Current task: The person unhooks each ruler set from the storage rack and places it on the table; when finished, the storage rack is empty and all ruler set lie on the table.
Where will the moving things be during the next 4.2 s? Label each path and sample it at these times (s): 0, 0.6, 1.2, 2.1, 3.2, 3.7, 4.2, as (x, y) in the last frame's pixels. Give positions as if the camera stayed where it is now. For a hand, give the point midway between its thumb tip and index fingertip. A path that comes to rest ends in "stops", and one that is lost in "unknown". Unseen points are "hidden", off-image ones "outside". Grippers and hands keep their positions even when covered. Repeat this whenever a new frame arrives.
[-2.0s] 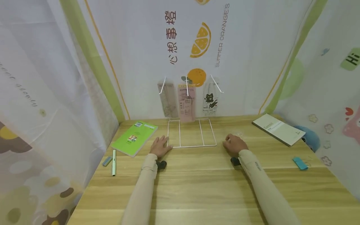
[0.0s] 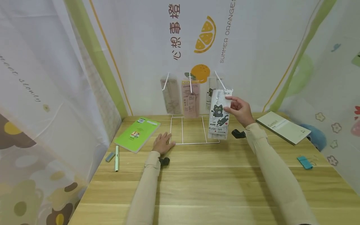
white ruler set with black cats: (219, 114) (226, 122) (227, 154) (242, 174) stops
right hand: (225, 103) (233, 109) (229, 139) (241, 159) (229, 113) (221, 92) (216, 89)

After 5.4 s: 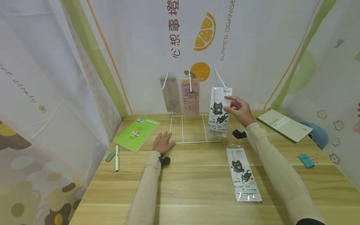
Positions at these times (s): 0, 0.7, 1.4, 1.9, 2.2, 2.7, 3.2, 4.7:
white ruler set with black cats: (219, 111) (226, 121) (227, 160) (221, 173) stops
pink ruler set: (191, 97) (191, 97) (191, 97) (191, 97) (191, 97) (191, 97) (191, 97) (189, 107)
right hand: (226, 102) (233, 110) (228, 145) (220, 158) (220, 160) (219, 154) (204, 110) (194, 99)

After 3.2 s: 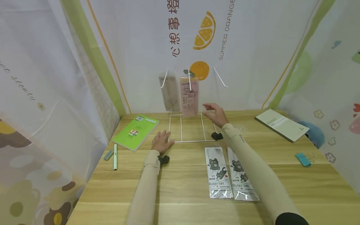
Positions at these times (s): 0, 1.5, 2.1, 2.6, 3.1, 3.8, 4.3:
pink ruler set: (190, 97) (189, 106) (189, 112) (191, 122) (191, 127) (197, 168) (197, 173)
right hand: (203, 109) (193, 98) (194, 104) (197, 112) (198, 117) (199, 154) (199, 160)

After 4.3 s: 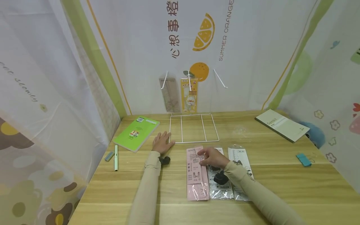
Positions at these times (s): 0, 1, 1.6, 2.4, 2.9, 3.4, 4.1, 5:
yellow cartoon ruler set: (190, 96) (190, 96) (189, 97) (188, 104) (189, 115) (190, 121) (187, 155) (175, 174)
right hand: (199, 160) (197, 109) (193, 93) (192, 96) (193, 106) (195, 112) (188, 141) (177, 161)

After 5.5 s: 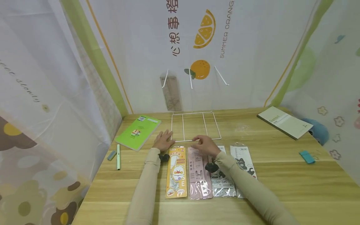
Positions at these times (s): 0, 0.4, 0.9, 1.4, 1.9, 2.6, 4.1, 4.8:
greyish-pink translucent ruler set: (171, 94) (171, 94) (171, 94) (171, 94) (171, 94) (174, 93) (170, 117) (163, 130)
left hand: (172, 136) (173, 136) (173, 136) (165, 117) (162, 89) (164, 88) (162, 105) (155, 121)
right hand: (192, 143) (219, 130) (218, 135) stops

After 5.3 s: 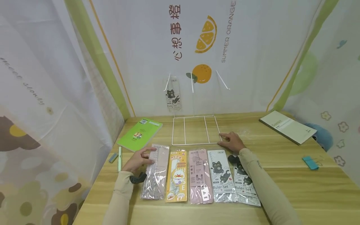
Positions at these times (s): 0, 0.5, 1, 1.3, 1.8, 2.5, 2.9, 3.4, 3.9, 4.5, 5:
white ruler set with black cats: (173, 94) (173, 94) (173, 94) (173, 94) (173, 94) (173, 96) (176, 99) (170, 106) (165, 119) (162, 125) (141, 169)
left hand: (154, 157) (154, 161) (154, 162) (156, 145) (164, 104) (168, 91) (168, 92) (163, 98) (158, 109) (155, 115) (137, 153)

